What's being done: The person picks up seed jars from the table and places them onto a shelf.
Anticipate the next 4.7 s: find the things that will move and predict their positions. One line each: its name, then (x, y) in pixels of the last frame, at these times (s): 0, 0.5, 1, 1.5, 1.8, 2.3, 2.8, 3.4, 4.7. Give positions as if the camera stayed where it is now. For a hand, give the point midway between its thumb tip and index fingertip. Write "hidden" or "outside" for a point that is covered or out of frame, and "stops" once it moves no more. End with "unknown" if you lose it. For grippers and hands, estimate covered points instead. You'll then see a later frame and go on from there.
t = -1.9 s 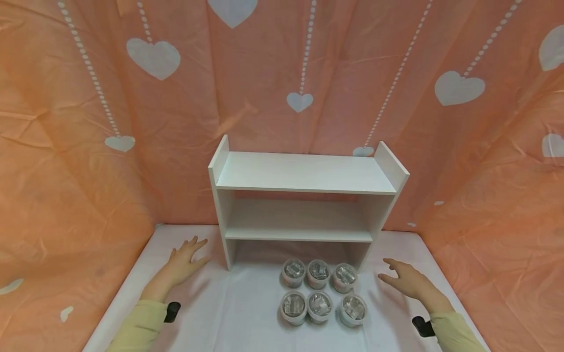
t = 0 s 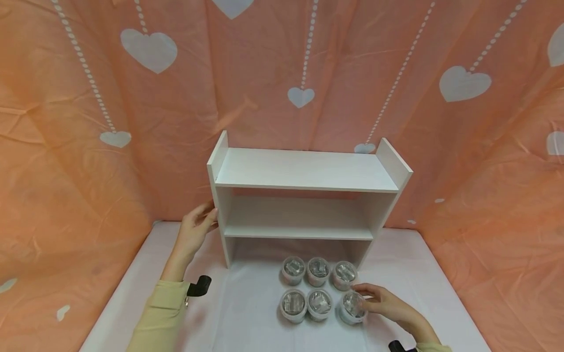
clear seed jar with teal label: (353, 307) (353, 307) (354, 309) (357, 304) (358, 293) (350, 261) (335, 229) (309, 178) (272, 159)
right hand: (351, 296) (352, 304) (351, 307) (355, 300) (356, 288) (352, 257) (336, 223) (310, 170) (275, 150)

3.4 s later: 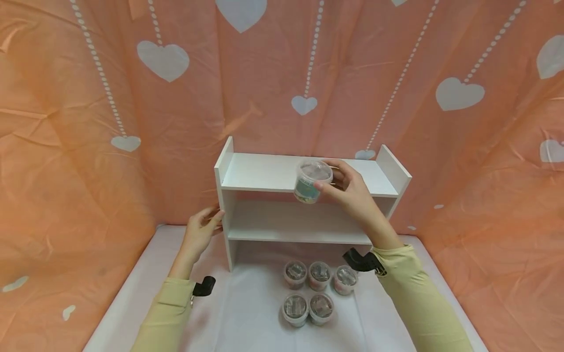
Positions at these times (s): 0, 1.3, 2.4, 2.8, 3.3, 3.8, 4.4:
clear seed jar with teal label: (312, 181) (276, 163) (266, 160) stops
right hand: (312, 174) (279, 155) (292, 158) (309, 166) (330, 200) (341, 235) (343, 267)

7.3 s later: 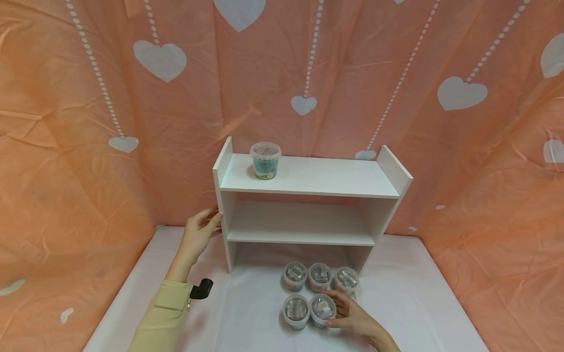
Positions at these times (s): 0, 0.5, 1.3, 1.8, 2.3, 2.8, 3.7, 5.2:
clear seed jar with teal label: (323, 310) (331, 309) (339, 303) (344, 287) (348, 266) (354, 235) (332, 182) (312, 163)
right hand: (321, 306) (330, 306) (338, 299) (342, 285) (347, 263) (355, 228) (330, 174) (316, 155)

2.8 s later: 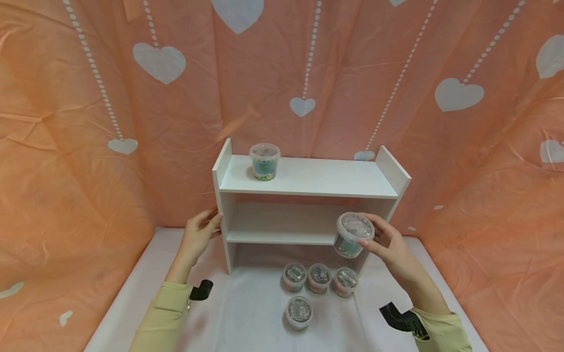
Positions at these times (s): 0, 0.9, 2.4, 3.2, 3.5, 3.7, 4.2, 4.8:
clear seed jar with teal label: (353, 235) (331, 182) (311, 163) stops
right hand: (354, 228) (329, 174) (315, 156) (336, 165) (343, 179) (343, 192) (342, 225) (335, 259)

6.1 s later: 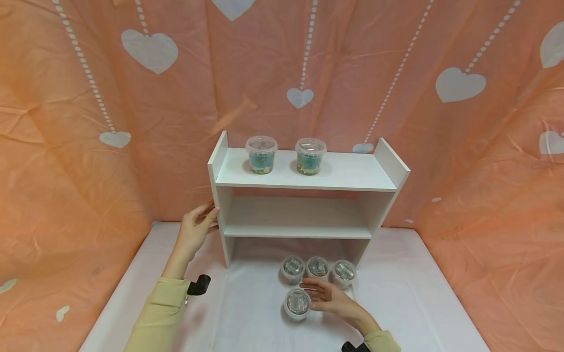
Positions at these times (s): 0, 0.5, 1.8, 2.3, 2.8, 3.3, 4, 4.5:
clear seed jar with teal label: (297, 304) (297, 304) (298, 303) (301, 301) (307, 297) (323, 277) (344, 249) (353, 222)
right hand: (303, 293) (300, 298) (297, 299) (300, 298) (307, 292) (324, 272) (346, 243) (355, 216)

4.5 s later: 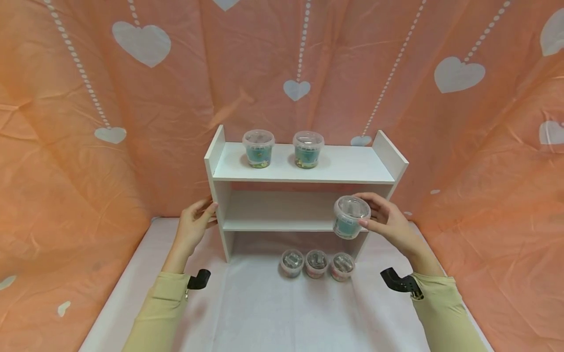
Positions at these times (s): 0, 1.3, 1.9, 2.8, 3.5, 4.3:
clear seed jar with teal label: (351, 216) (349, 159) (346, 153) stops
right hand: (353, 210) (351, 149) (349, 142) (366, 150) (377, 187) (365, 225)

